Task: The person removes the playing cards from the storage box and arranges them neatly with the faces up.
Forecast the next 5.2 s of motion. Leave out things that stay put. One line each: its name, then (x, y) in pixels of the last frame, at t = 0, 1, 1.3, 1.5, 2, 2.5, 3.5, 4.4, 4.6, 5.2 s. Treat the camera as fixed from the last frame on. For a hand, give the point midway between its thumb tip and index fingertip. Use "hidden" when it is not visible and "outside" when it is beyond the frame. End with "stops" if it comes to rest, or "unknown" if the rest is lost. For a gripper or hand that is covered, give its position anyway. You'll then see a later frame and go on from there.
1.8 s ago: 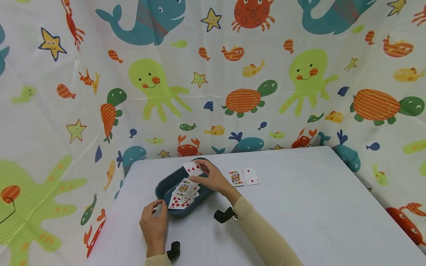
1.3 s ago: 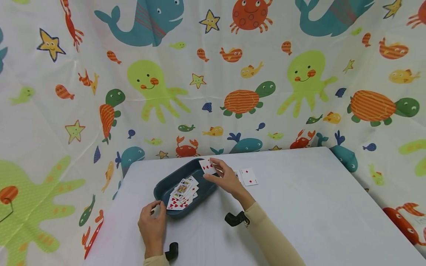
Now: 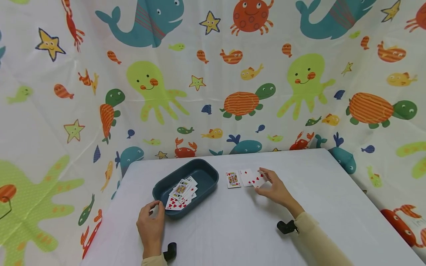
three of hearts playing card: (258, 180) (266, 180) stops
right hand: (254, 180) (262, 180) (261, 179) (260, 179) (258, 178) (262, 176) (257, 174) (235, 175) (227, 176) (211, 176)

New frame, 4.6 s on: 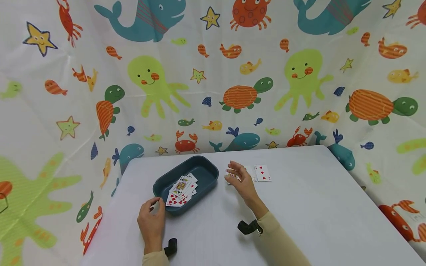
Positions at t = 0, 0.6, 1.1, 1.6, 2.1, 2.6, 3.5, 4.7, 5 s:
right hand: (224, 170) (208, 170) (197, 169) (188, 170) (177, 175) (173, 185) (174, 189) stops

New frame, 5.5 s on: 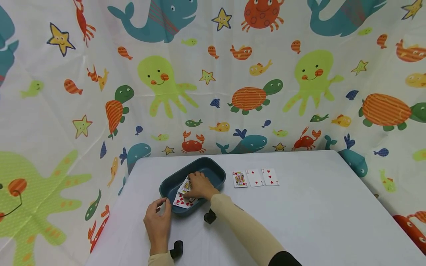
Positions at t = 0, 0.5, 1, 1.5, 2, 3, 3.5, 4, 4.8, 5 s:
queen of spades playing card: (186, 186) (186, 182) (188, 181) (192, 180) (192, 180) (193, 174) (203, 171) (217, 170) (247, 171) (255, 172)
right hand: (182, 187) (180, 184) (181, 181) (183, 180) (184, 179) (187, 173) (198, 170) (212, 168) (242, 170) (250, 170)

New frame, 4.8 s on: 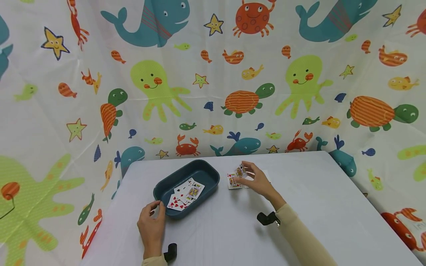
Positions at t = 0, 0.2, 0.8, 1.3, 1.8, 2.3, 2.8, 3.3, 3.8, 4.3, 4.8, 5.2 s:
queen of spades playing card: (240, 172) (248, 173) (267, 177) (278, 178) (282, 179) (281, 178) stops
right hand: (235, 171) (243, 171) (263, 175) (274, 176) (277, 179) (275, 179) (273, 180) (273, 180) (275, 179) (269, 172) (254, 169) (241, 164)

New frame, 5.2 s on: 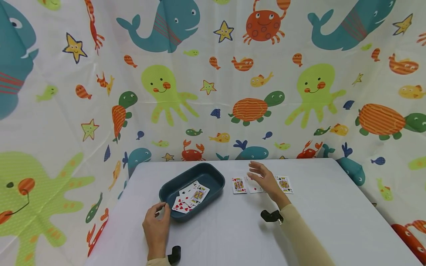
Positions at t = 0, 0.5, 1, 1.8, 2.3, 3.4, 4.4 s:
black jack playing card: (199, 194) (199, 194) (199, 194) (197, 194) (196, 193) (195, 190) (215, 171)
right hand: (246, 168) (220, 171) (197, 181) (188, 192) (189, 196) (188, 190) (209, 170)

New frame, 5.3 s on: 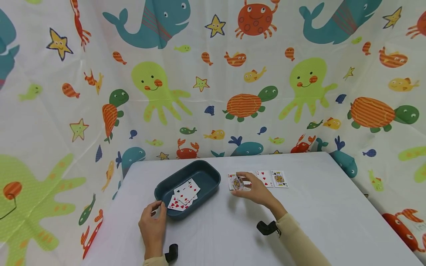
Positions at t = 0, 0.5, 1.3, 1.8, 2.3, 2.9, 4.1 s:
black jack playing card: (237, 184) (241, 194) (239, 203) stops
right hand: (231, 184) (235, 195) (233, 206) (232, 207) (231, 205) (232, 183) (210, 174)

